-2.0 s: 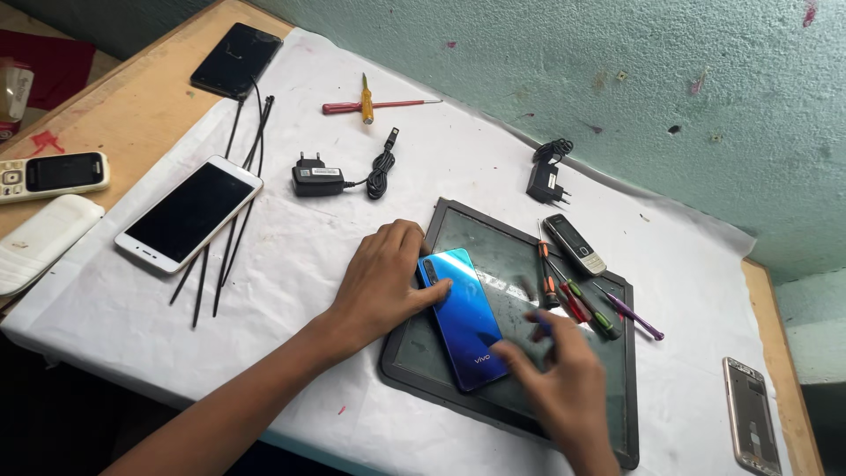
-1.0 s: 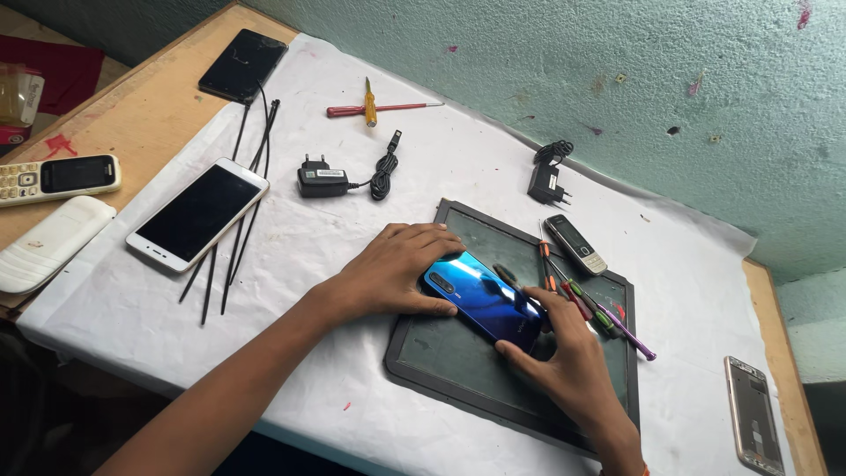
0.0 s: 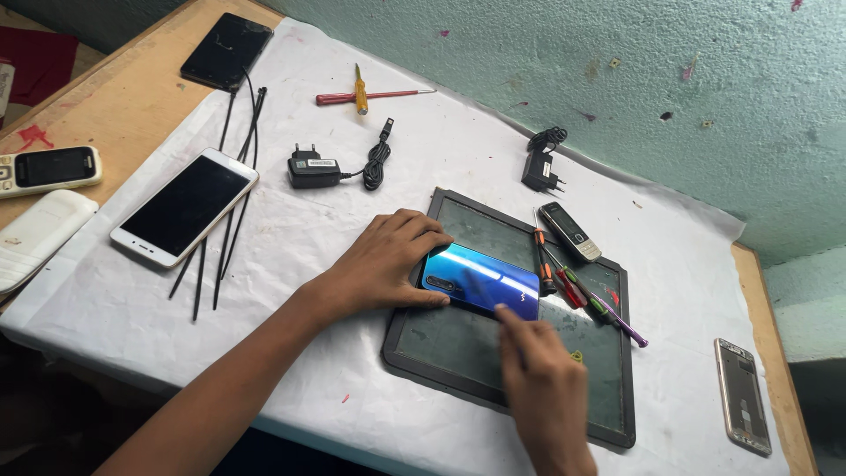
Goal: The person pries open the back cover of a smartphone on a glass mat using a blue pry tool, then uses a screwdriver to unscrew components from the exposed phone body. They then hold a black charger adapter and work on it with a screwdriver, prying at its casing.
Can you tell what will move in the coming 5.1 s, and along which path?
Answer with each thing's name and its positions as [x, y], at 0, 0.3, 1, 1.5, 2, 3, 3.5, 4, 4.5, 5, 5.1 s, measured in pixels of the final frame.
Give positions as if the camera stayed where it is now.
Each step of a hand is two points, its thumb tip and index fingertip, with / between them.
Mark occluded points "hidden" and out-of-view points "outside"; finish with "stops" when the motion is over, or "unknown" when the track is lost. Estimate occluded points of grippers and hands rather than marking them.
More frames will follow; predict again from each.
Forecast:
smartphone body: [478, 283] [479, 284] [482, 285] [481, 285] [486, 287] [484, 287] [472, 280] [472, 288] [486, 284] [487, 297] [487, 300]
blue phone back cover with black inside: [480, 280] [478, 281] [488, 289] [485, 288] [495, 289] [491, 291] [483, 285] [479, 282] [541, 253] [581, 277] [586, 292]
blue toothbrush: [502, 317] [522, 325] [572, 332] [555, 331] [577, 307] [672, 344] [669, 377] stops
left hand: [443, 307]/[446, 240] [443, 308]/[445, 242] [444, 307]/[450, 240] [441, 305]/[452, 230] [443, 309]/[466, 235] [443, 305]/[458, 220] [446, 302]/[461, 222] [440, 309]/[461, 218] [441, 304]/[462, 221] [437, 300]/[464, 232] [438, 299]/[469, 234]
right hand: [505, 336]/[504, 310] [531, 350]/[531, 325] [575, 360]/[580, 339] [566, 353]/[563, 331] [585, 324]/[584, 308] [672, 358]/[680, 353] [479, 323]/[493, 277] [495, 301]/[498, 278] [573, 249]/[572, 248] [605, 273]/[601, 254] [605, 287]/[603, 266]

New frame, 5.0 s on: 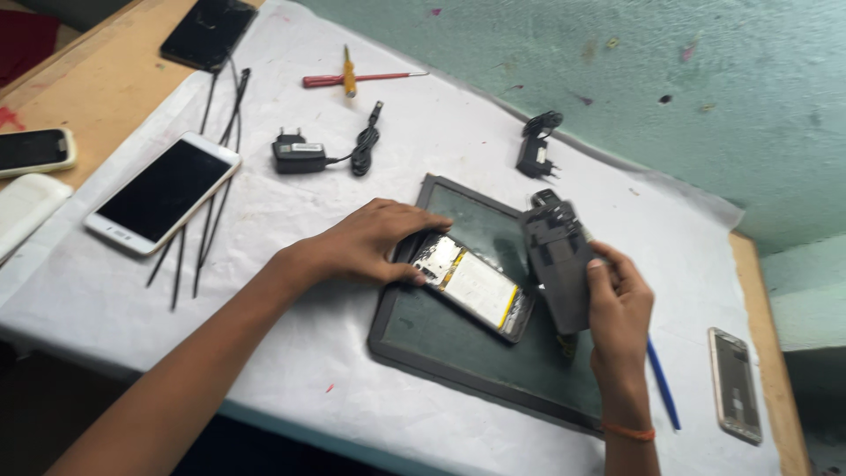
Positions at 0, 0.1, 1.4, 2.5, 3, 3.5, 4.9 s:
smartphone body: [472, 286] [473, 289] [471, 289] [470, 302] stops
blue phone back cover with black inside: [558, 262] [560, 280] [608, 345] stops
blue toothbrush: [660, 374] [660, 374] [655, 359] [523, 309] [506, 289] [508, 286] [537, 343]
left hand: [421, 289]/[450, 219] [422, 288]/[455, 222] [426, 284]/[463, 217] [429, 286]/[462, 218] [426, 284]/[452, 233] [426, 284]/[450, 249] [431, 286]/[453, 248]
right hand: [593, 261]/[590, 242] [593, 275]/[591, 255] [654, 368]/[673, 360] [533, 323]/[543, 312] [517, 301]/[521, 292] [519, 300]/[524, 290] [550, 361]/[553, 352]

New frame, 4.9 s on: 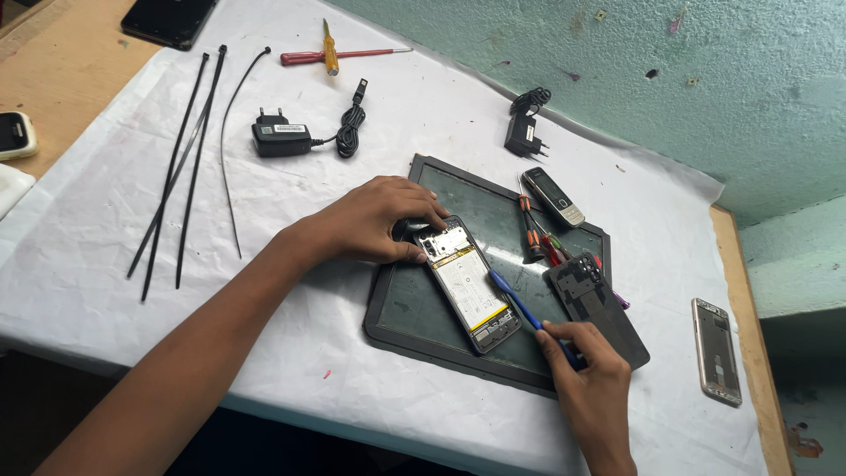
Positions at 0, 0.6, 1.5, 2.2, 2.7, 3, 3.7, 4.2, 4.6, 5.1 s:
blue toothbrush: [531, 317] [545, 339] [557, 362] [514, 360] [548, 367] [542, 374] [533, 351] [481, 275] [463, 275] [489, 319]
left hand: [423, 268]/[444, 229] [425, 268]/[443, 229] [425, 267]/[443, 229] [425, 268]/[443, 230] [424, 266]/[444, 229] [425, 267]/[444, 228] [426, 266]/[446, 225] [421, 265]/[453, 194] [418, 262]/[455, 199] [404, 250]/[449, 222]
right hand: [543, 336]/[545, 327] [556, 357]/[559, 353] [568, 380]/[571, 375] [527, 377]/[530, 377] [562, 384]/[566, 382] [552, 388]/[560, 388] [542, 365]/[552, 363] [489, 288]/[492, 278] [474, 290]/[479, 280] [498, 333]/[503, 320]

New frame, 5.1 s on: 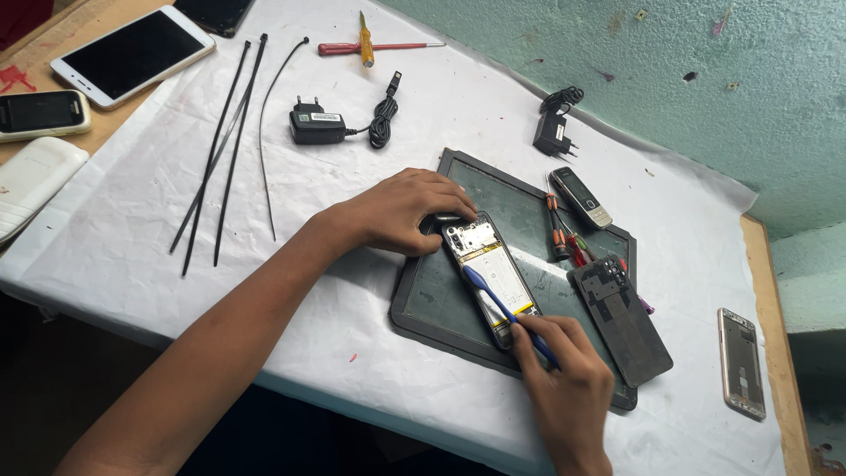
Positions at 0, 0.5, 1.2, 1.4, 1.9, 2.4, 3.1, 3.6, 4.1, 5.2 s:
blue toothbrush: [509, 316] [506, 315] [530, 360] [551, 381] [568, 377] [565, 370] [524, 266] [512, 253] [517, 252] [518, 260]
left hand: [427, 244]/[472, 218] [458, 247]/[470, 221] [459, 247]/[471, 220] [457, 248]/[472, 222] [457, 247]/[471, 220] [457, 245]/[472, 220] [441, 233]/[479, 189] [449, 235]/[469, 167] [449, 235]/[465, 174] [438, 238]/[456, 199]
right hand: [518, 330]/[523, 318] [513, 331]/[518, 319] [535, 374]/[543, 363] [557, 392]/[566, 384] [573, 390]/[581, 382] [568, 380]/[576, 370] [526, 279]/[534, 272] [521, 263]/[527, 259] [522, 264]/[528, 260] [521, 269]/[529, 266]

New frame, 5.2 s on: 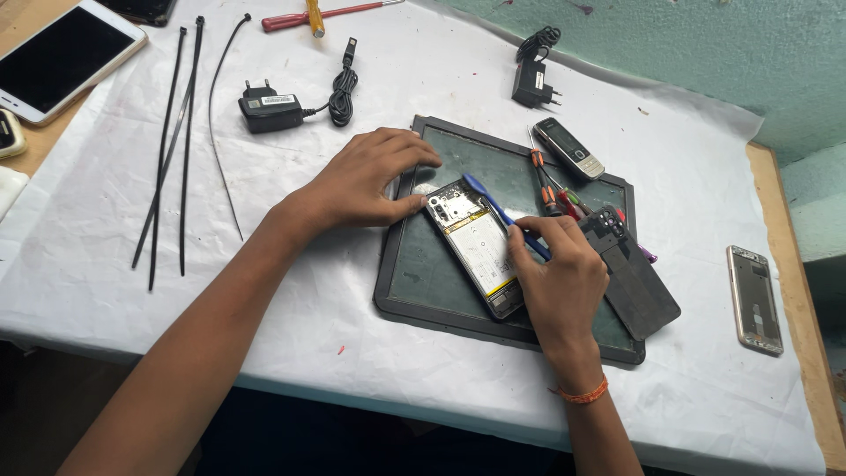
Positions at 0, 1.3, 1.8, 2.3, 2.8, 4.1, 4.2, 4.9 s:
blue toothbrush: [506, 219] [502, 220] [482, 236] [510, 229] [490, 238] [505, 249] [510, 246] [536, 240]
left hand: [421, 209]/[435, 164] [432, 215]/[426, 198] stops
right hand: [511, 229]/[519, 224] [506, 233]/[513, 227] [490, 248]/[496, 241] [514, 240]/[523, 235] [497, 250]/[503, 244] [512, 258]/[516, 251] [515, 256]/[522, 249] [539, 249]/[547, 248]

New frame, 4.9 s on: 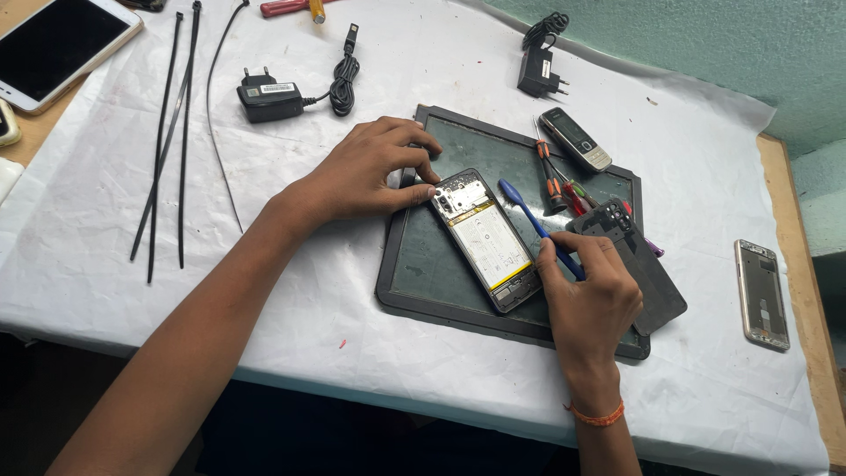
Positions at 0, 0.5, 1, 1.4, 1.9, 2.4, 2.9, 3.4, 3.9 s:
blue toothbrush: [542, 233] [519, 257] [538, 256] [548, 263] [547, 274] [553, 284] [569, 301] [594, 303] [588, 284]
right hand: [545, 242]/[554, 241] [526, 270]/[532, 262] [543, 268]/[551, 260] [554, 275]/[562, 270] [552, 286]/[561, 281] [559, 298]/[566, 290] [573, 314]/[581, 307] [601, 316]/[609, 312] [611, 256]/[618, 253]

